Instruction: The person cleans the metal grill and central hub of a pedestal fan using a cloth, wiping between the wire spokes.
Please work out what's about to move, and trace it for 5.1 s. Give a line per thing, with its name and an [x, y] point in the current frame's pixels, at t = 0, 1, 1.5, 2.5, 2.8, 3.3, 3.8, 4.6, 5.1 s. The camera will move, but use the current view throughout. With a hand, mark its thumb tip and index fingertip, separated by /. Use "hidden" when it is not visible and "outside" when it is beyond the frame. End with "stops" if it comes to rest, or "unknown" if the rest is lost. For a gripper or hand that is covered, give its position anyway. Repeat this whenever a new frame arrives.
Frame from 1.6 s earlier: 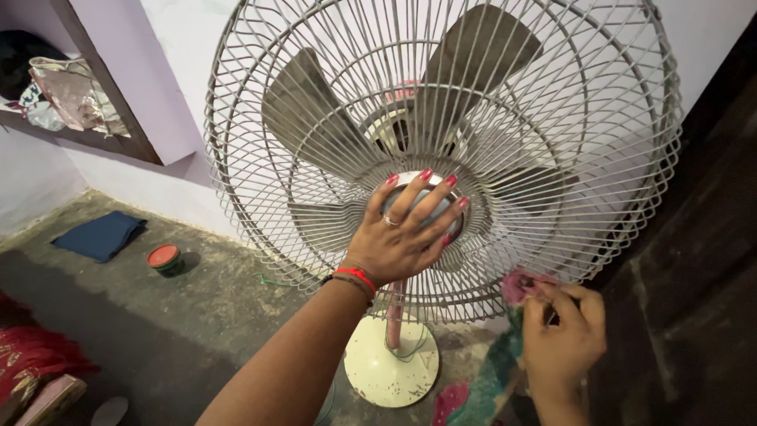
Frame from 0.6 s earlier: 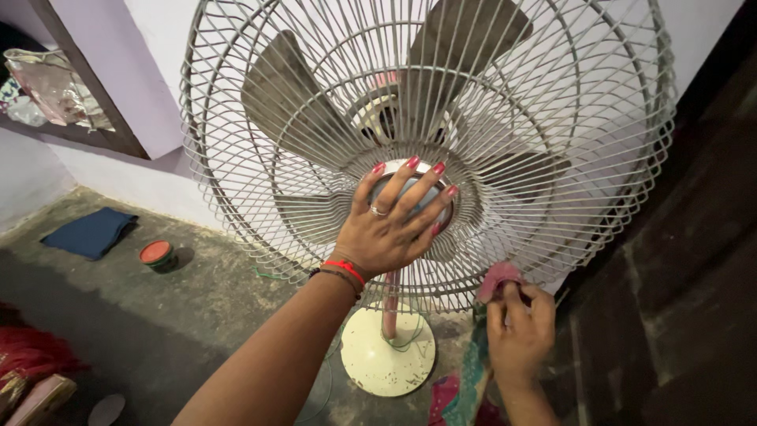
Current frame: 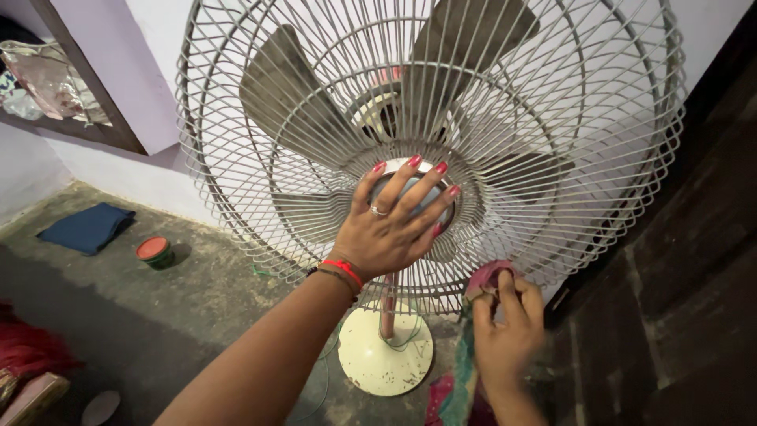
green and pink cloth: [466, 355] [452, 354] [459, 351] [470, 351] [466, 358] [451, 345] [478, 346] [464, 370] [441, 361]
left hand: [434, 225]/[453, 191] [436, 224]/[454, 190] [434, 222]/[453, 190] [435, 225]/[454, 191] [443, 239]/[457, 198] [456, 285]/[452, 275] [420, 231]/[425, 207] [424, 219]/[441, 180] [425, 215]/[438, 178]
right hand: [488, 296]/[502, 276] [455, 295]/[450, 271] [474, 290]/[480, 267] [522, 292]/[492, 277] [489, 285]/[489, 278] [472, 284]/[480, 262] [531, 274]/[536, 279] [488, 299]/[497, 284] [469, 289]/[480, 267]

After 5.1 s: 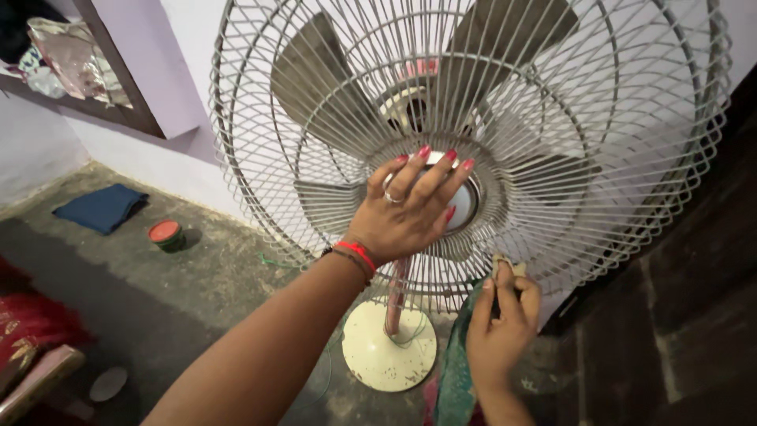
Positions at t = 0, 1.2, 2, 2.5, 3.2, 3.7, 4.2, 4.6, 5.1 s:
green and pink cloth: [457, 353] [460, 350] [460, 362] [458, 369] [451, 355] [430, 339] [434, 342] [438, 343] [442, 348]
right hand: [488, 282]/[500, 261] [487, 284]/[485, 253] [495, 308]/[505, 280] [493, 310]/[502, 276] [482, 298]/[501, 271] [456, 283]/[473, 251] [452, 286]/[446, 252] [468, 281]/[471, 248] [463, 281]/[456, 251]

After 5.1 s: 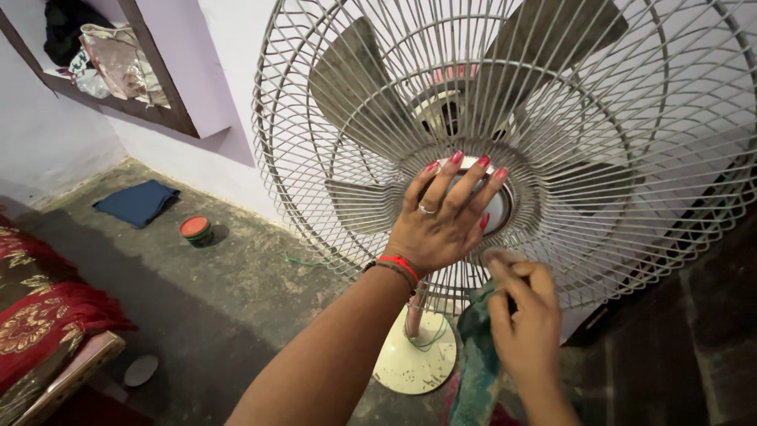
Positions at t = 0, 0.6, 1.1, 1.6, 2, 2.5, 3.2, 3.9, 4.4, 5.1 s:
green and pink cloth: [478, 355] [482, 365] [508, 372] [508, 373] [523, 380] [513, 341] [492, 371] [500, 351] [492, 360] [467, 354]
left hand: [479, 214]/[500, 176] [480, 213]/[502, 176] [479, 214]/[502, 176] [480, 216]/[500, 178] [477, 216]/[498, 182] [466, 205]/[492, 174] [474, 209]/[498, 173] stops
right hand: [499, 289]/[493, 258] [498, 293]/[492, 261] [507, 301]/[495, 264] [509, 291]/[502, 258] [539, 296]/[529, 270] [562, 272]/[569, 268] [521, 307]/[521, 296] [533, 299]/[544, 281] [518, 307]/[526, 291] [496, 301]/[518, 277]

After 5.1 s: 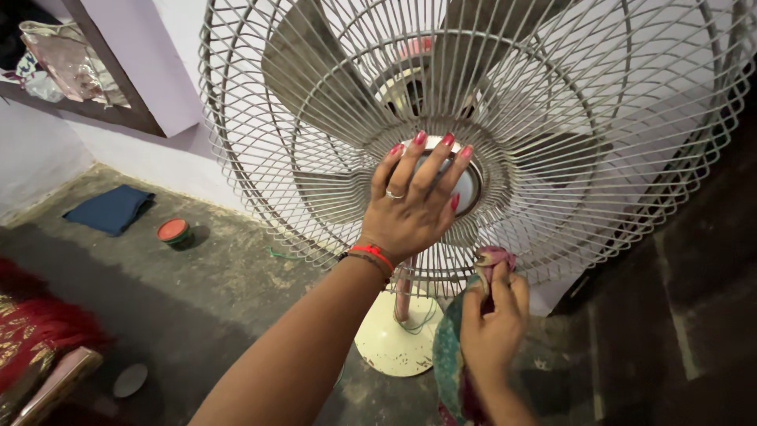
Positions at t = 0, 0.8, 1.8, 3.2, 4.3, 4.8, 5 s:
green and pink cloth: [450, 343] [459, 332] [478, 348] [454, 354] [475, 361] [460, 362] [461, 363]
right hand: [476, 287]/[497, 260] [482, 270]/[482, 251] [503, 283]/[503, 262] [480, 284]/[490, 253] [526, 288]/[521, 267] [506, 300]/[507, 268] [502, 299]/[497, 277]

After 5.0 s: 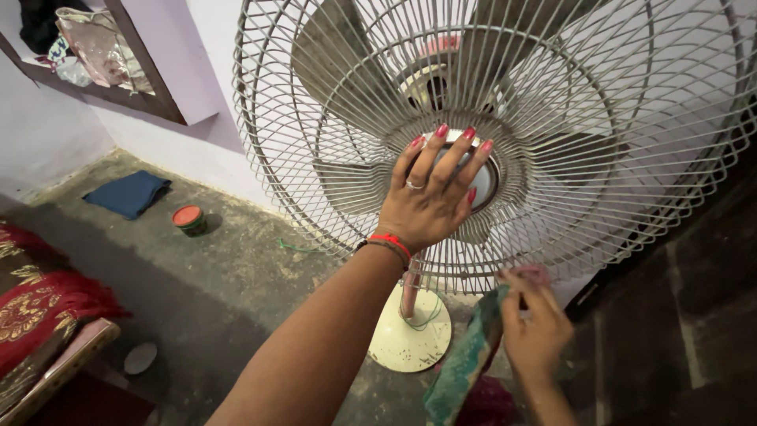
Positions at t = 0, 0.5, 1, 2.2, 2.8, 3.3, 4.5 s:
green and pink cloth: [472, 349] [470, 342] [471, 341] [475, 356] [477, 346] [468, 335] [408, 304]
right hand: [515, 289]/[511, 268] [501, 263]/[504, 252] [505, 264]/[519, 257] [509, 265]/[521, 263] [504, 270]/[518, 250] [493, 276]/[518, 250] [425, 277]/[432, 243]

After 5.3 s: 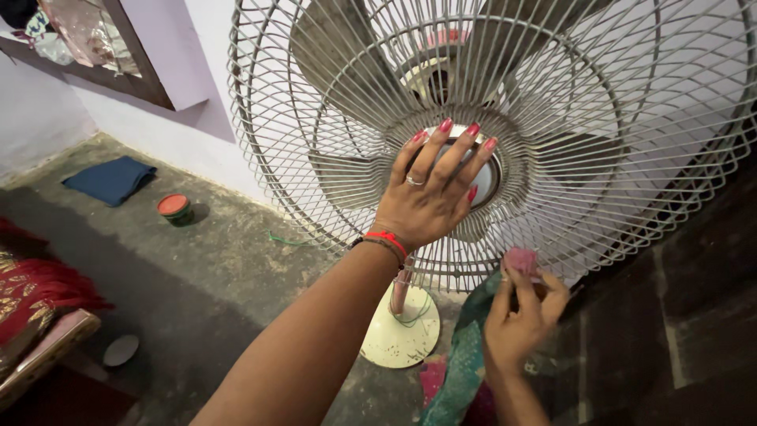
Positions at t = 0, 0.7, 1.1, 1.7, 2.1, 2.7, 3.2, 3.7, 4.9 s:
green and pink cloth: [470, 343] [467, 342] [459, 341] [453, 340] [448, 334] [428, 317] [443, 337] [468, 330] [542, 335]
left hand: [467, 187]/[489, 145] [467, 186]/[488, 145] [466, 187]/[488, 145] [465, 186]/[488, 146] [467, 186]/[489, 146] [466, 187]/[488, 146] [465, 188]/[489, 149] [472, 190]/[495, 148] [383, 168]/[354, 103]
right hand: [506, 278]/[512, 265] [503, 277]/[512, 262] [498, 274]/[506, 257] [495, 273]/[504, 254] [486, 265]/[495, 244] [446, 259]/[446, 235] [468, 260]/[470, 245] [489, 245]/[492, 238] [624, 193]/[632, 176]

